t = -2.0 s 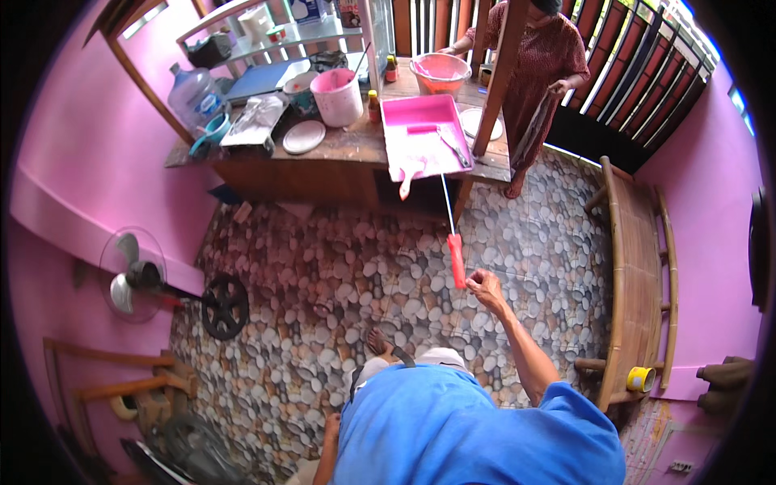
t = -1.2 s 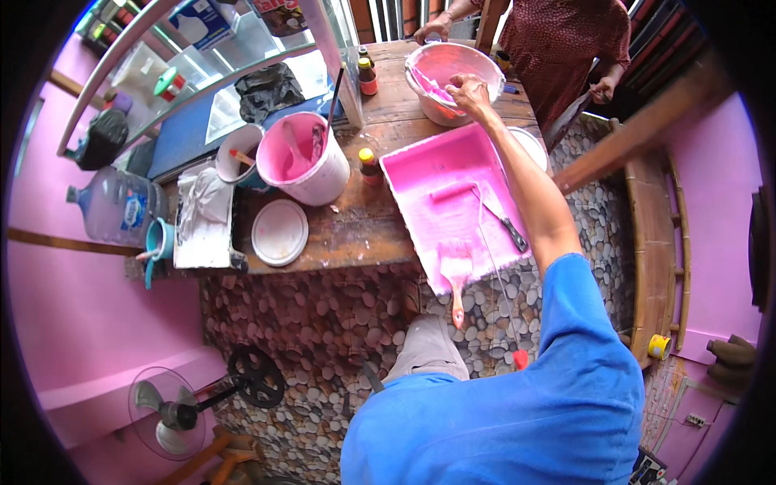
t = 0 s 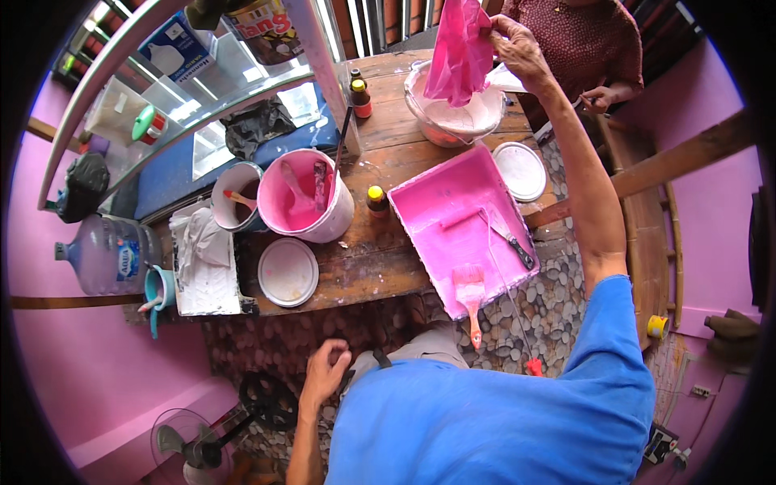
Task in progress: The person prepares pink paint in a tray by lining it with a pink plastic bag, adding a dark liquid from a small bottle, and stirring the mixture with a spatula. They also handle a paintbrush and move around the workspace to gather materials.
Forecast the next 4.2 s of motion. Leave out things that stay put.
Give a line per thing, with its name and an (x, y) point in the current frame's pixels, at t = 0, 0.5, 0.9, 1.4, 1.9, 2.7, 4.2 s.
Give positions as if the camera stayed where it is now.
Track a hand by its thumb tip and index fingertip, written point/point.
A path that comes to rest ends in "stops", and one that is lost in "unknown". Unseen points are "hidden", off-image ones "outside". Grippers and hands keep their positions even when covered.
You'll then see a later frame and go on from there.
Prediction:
pink paint-covered plastic bag: (458, 53) (509, 170) (490, 269) (476, 264) (462, 234) (454, 226) (465, 210)
left hand: (348, 355)/(343, 347) (488, 251)/(468, 179) (488, 322)/(504, 312) (496, 293)/(506, 301) (502, 257)/(503, 265) (491, 262)/(491, 271) (496, 218)/(495, 237)
right hand: (485, 32)/(478, 32) (582, 97)/(566, 94) (547, 182)/(541, 184) (497, 192)/(492, 196) (466, 205)/(468, 209) (478, 229)/(477, 229) (496, 212)/(495, 212)

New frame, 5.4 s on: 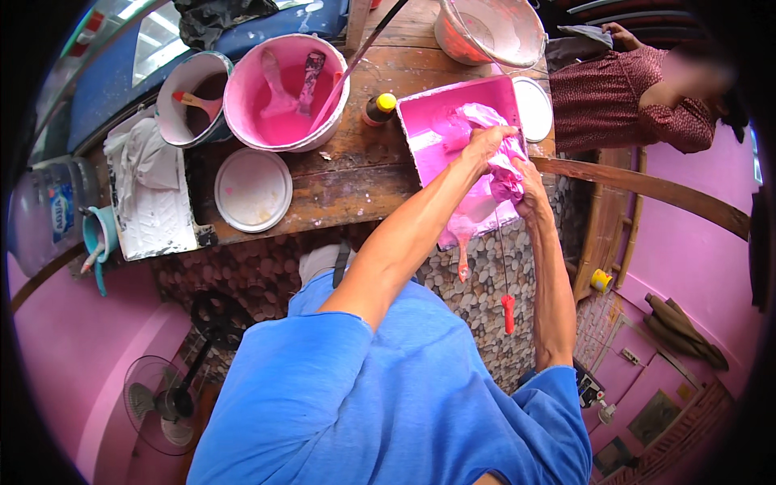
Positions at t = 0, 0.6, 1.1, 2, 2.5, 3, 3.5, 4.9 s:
pink paint-covered plastic bag: (503, 155) (504, 163) (501, 169) (497, 172) (493, 175) (482, 168) (497, 166) (489, 149)
left hand: (512, 130)/(511, 132) (503, 126)/(500, 130) (488, 118)/(482, 129) (462, 119)/(466, 135) (487, 129)/(487, 135) (471, 129)/(458, 133) (517, 178)/(517, 166) (496, 192)/(477, 159)
right hand: (508, 157)/(502, 156) (511, 165)/(502, 163) (506, 175)/(500, 171) (503, 179)/(496, 178) (503, 181)/(496, 182) (473, 200)/(483, 180) (494, 195)/(493, 187) (482, 165)/(480, 163)

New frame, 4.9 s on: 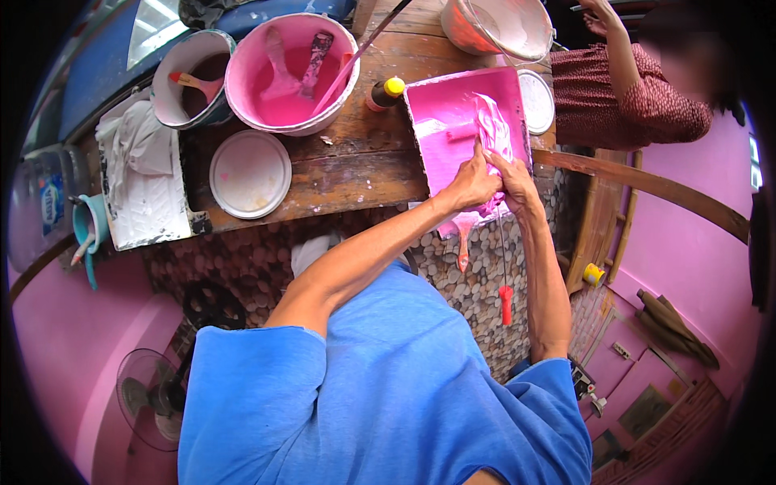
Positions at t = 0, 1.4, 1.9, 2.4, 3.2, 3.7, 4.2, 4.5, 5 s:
pink paint-covered plastic bag: (493, 139) (480, 132) (482, 127) (482, 126) (479, 121) (479, 131) (482, 130) (480, 128) (485, 135)
left hand: (500, 182)/(481, 148) (485, 193)/(464, 139) (485, 193)/(466, 147) (486, 194)/(469, 148) (481, 193)/(472, 149) (483, 200)/(471, 155) (481, 195)/(469, 151) (480, 193)/(467, 148) (477, 198)/(457, 150)
right hand: (487, 155)/(484, 152) (478, 116)/(472, 126) (483, 115)/(479, 118) (475, 117)/(483, 110) (471, 122)/(471, 117) (478, 108)/(475, 112) (472, 114)/(473, 112) (472, 111)/(474, 109) (483, 123)/(490, 113)

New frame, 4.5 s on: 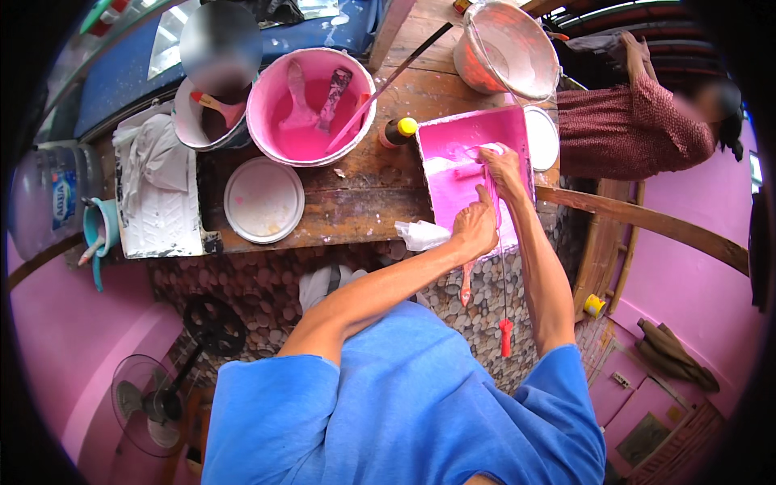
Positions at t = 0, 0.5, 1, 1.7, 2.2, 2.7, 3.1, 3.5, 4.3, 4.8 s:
pink paint-covered plastic bag: (486, 167) (491, 175) (592, 161) (524, 75) (545, 77) (545, 77) hidden hidden hidden hidden
left hand: (484, 230)/(473, 186) (481, 235)/(464, 188) (527, 221)/(536, 156) (325, 255)/(318, 251) (481, 186)/(475, 176) unknown
right hand: (480, 150)/(482, 147) (489, 163)/(497, 152) (600, 155)/(610, 146) (542, 74)/(560, 76) (498, 325)/(503, 329) (398, 368)/(397, 371) (382, 384)/(378, 385) (393, 397)/(386, 394) (471, 423)/(466, 421) (503, 437)/(499, 436)

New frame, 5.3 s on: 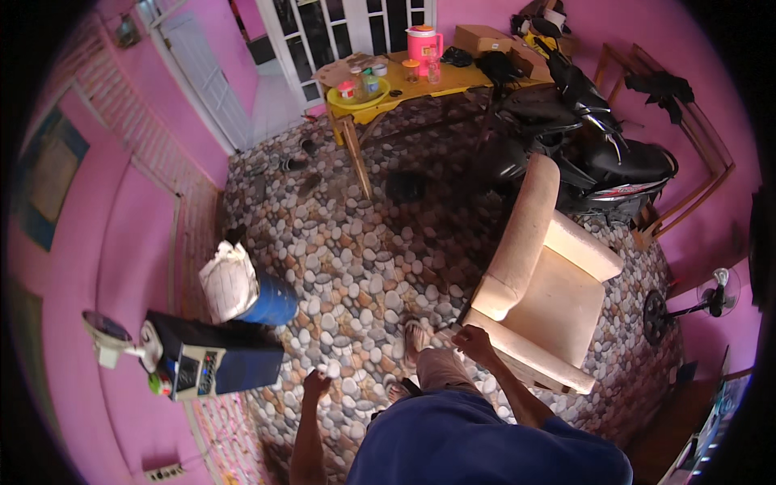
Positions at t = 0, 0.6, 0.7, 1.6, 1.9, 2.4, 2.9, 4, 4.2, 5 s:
clear plastic bottle with red label: (434, 70) (434, 70) (434, 70) (428, 79) (433, 74) (459, 167) (454, 352) (613, 455) (646, 449) (672, 458)
red bottle cap: (433, 52) (433, 52) (433, 52) (427, 60) (436, 59) (466, 123) (478, 359) (670, 461) (690, 454) hidden
left hand: (331, 381)/(324, 378) (388, 190)/(379, 186) (402, 158)/(393, 154) (434, 76)/(423, 68) (437, 77)/(435, 68) (446, 164)/(471, 156) (437, 345)/(477, 366) (647, 455)/(652, 452) (674, 453)/(677, 443) unknown
right hand: (452, 339)/(457, 340) (455, 239)/(456, 242) (462, 236)/(464, 240) (455, 220)/(450, 227) (440, 225)/(435, 232) (437, 208)/(456, 224) (444, 335)/(460, 371) (609, 454)/(619, 459) (641, 452)/(647, 457) (671, 455)/(672, 465)

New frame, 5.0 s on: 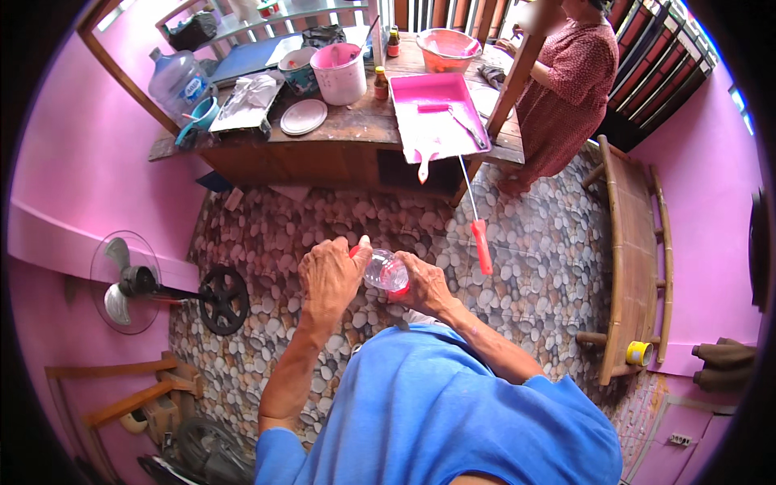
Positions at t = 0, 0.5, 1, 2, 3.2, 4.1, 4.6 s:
clear plastic bottle with red label: (387, 273) (371, 174) (415, 121) (435, 103) (343, 136) (312, 264) (328, 378)
red bottle cap: (356, 253) (350, 134) (319, 118) (287, 190) (296, 122) (280, 284) (329, 414)
left hand: (365, 240)/(343, 259) (352, 138)/(351, 128) (322, 120)/(318, 116) (289, 189)/(285, 189) (295, 125)/(297, 123) (278, 277)/(280, 284) (342, 414)/(321, 409)
right hand: (392, 295)/(397, 255) (378, 193)/(381, 160) (409, 140)/(425, 126) (436, 117)/(450, 113) (348, 150)/(349, 128) (323, 251)/(301, 252) (339, 363)/(324, 383)

